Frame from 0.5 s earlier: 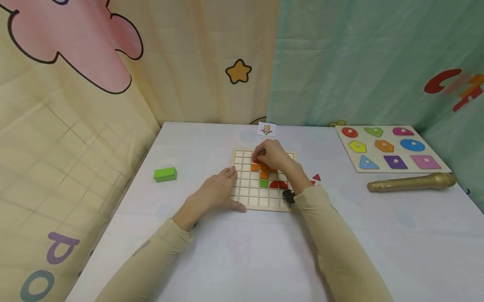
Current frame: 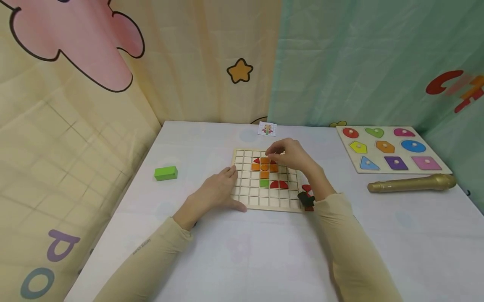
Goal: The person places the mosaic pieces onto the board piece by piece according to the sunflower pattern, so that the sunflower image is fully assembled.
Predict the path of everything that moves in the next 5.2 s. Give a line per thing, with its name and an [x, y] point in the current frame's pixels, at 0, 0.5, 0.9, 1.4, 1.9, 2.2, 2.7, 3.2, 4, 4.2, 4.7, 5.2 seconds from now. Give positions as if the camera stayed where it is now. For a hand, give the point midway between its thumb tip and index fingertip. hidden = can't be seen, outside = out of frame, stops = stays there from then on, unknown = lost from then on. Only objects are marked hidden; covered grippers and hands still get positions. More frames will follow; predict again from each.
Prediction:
small red triangle tile: [318, 178] [318, 178] [317, 177] [316, 177] [296, 168] [280, 173] [274, 175] stops
right hand: [267, 156] [301, 161] [317, 175] [315, 178] [297, 169] [280, 172] [274, 173] [275, 176] [276, 174] [286, 170] [310, 181] [309, 184]

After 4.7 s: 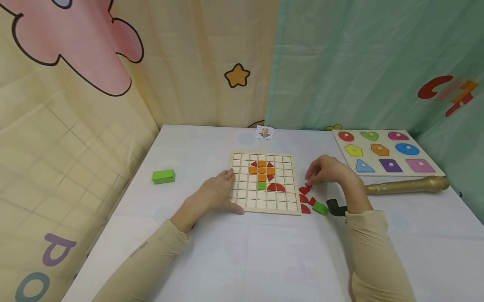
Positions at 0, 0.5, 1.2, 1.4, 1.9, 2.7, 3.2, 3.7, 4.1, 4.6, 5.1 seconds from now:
small red triangle tile: [309, 185] [309, 185] [309, 186] [309, 186] [309, 185] [302, 178] [273, 168] [253, 177] stops
right hand: [306, 183] [306, 186] [308, 187] [308, 186] [309, 185] [300, 178] [271, 171] [251, 174] [252, 173] [252, 174] [274, 172]

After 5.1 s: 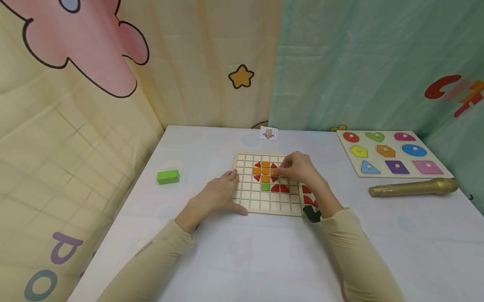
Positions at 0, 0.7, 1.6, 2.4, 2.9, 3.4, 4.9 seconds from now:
red quarter-circle tile: [306, 190] [305, 189] [284, 182] [256, 185] stops
right hand: [277, 173] [302, 190] [283, 181] [254, 183] [253, 185] [265, 182] [305, 203]

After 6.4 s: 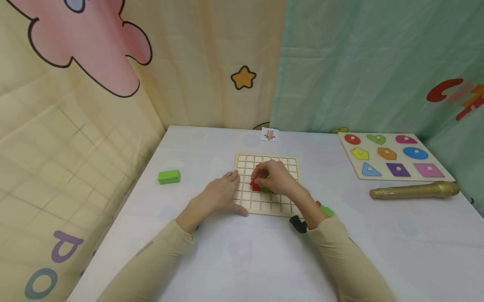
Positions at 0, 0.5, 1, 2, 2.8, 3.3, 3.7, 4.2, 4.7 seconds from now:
green square tile: [324, 209] [324, 209] [324, 209] [324, 209] [323, 207] [310, 197] [284, 193] [269, 195] [266, 196]
right hand: [252, 182] [245, 184] [247, 185] [285, 187] [319, 212] [307, 200] [280, 196] [265, 198] [263, 199]

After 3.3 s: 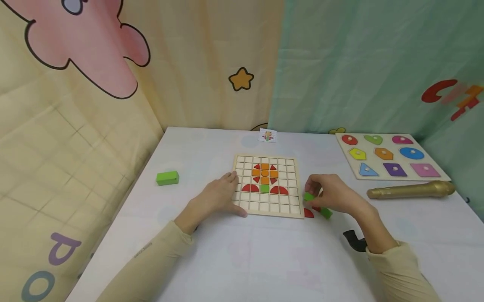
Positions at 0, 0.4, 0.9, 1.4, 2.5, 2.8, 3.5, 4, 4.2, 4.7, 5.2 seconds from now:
green square tile: [309, 197] [282, 193] [267, 196] stops
red quarter-circle tile: hidden hidden hidden hidden [315, 205] [314, 203] [304, 199] [285, 198] [279, 197] [275, 199] [272, 198]
right hand: [306, 200] [278, 196] [263, 199] [261, 200] [317, 207] [314, 208] [302, 199] [283, 194] [279, 194] [277, 199] [270, 200]

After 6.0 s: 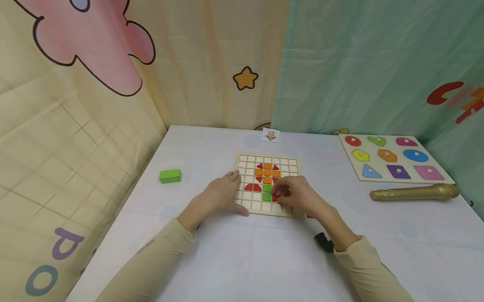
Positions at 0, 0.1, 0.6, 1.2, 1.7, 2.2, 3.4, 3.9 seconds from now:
red quarter-circle tile: [311, 214] [311, 214] [311, 214] [310, 213] [310, 213] [304, 203] [261, 192] [258, 196]
right hand: [273, 199] [276, 198] [305, 207] [311, 217] [307, 217] [300, 203] [260, 189] [258, 193]

